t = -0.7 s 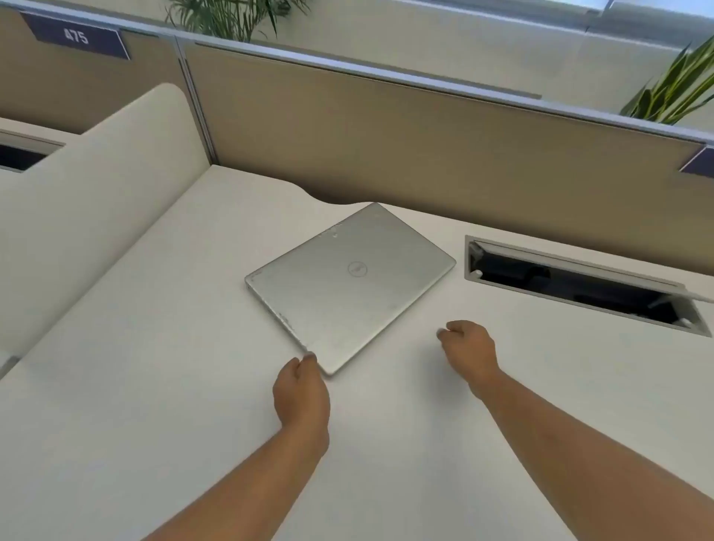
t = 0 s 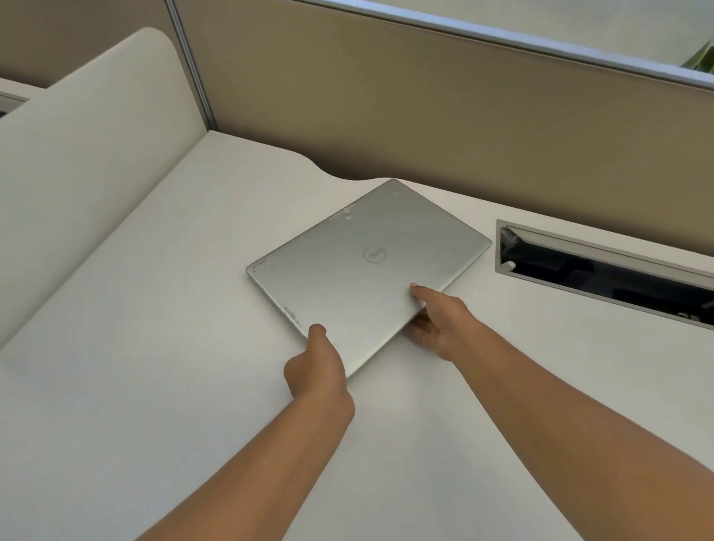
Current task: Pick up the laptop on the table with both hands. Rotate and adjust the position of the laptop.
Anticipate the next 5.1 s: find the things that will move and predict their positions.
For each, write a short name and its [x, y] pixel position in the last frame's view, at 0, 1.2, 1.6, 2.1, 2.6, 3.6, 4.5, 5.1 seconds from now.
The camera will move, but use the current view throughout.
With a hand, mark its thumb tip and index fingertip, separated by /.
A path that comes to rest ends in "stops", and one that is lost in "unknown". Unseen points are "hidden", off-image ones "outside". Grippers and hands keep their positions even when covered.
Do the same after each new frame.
silver Dell laptop: [370, 265] [490, 512] [482, 524] outside outside [462, 524] [463, 529] [456, 531]
left hand: [322, 331]/[327, 355] outside/[373, 524] outside outside outside outside [348, 506]/[330, 516] [339, 444]/[315, 451]
right hand: [405, 290]/[407, 297] outside/[524, 517] outside outside outside [564, 412]/[575, 430] [562, 438]/[593, 470] [590, 521]/outside

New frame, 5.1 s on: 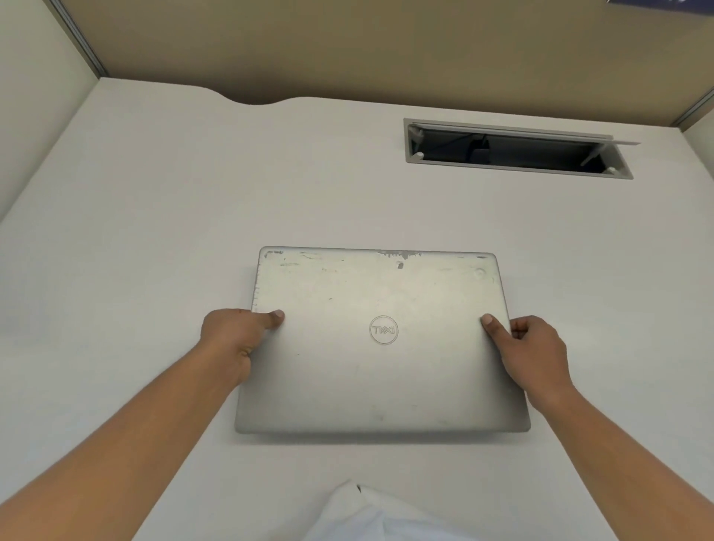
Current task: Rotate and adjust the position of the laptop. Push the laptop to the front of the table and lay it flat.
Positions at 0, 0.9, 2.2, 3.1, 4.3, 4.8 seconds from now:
silver Dell laptop: [383, 337] [386, 347] [388, 348] [381, 248] [371, 223] [373, 221]
left hand: [286, 309]/[266, 319] [337, 344]/[309, 310] [322, 346]/[258, 301] [319, 243]/[265, 200] [316, 215]/[269, 189] [360, 204]/[326, 178]
right hand: [485, 315]/[503, 337] [461, 335]/[488, 307] [454, 332]/[489, 293] [442, 236]/[471, 213] [431, 208]/[461, 191] [394, 208]/[419, 178]

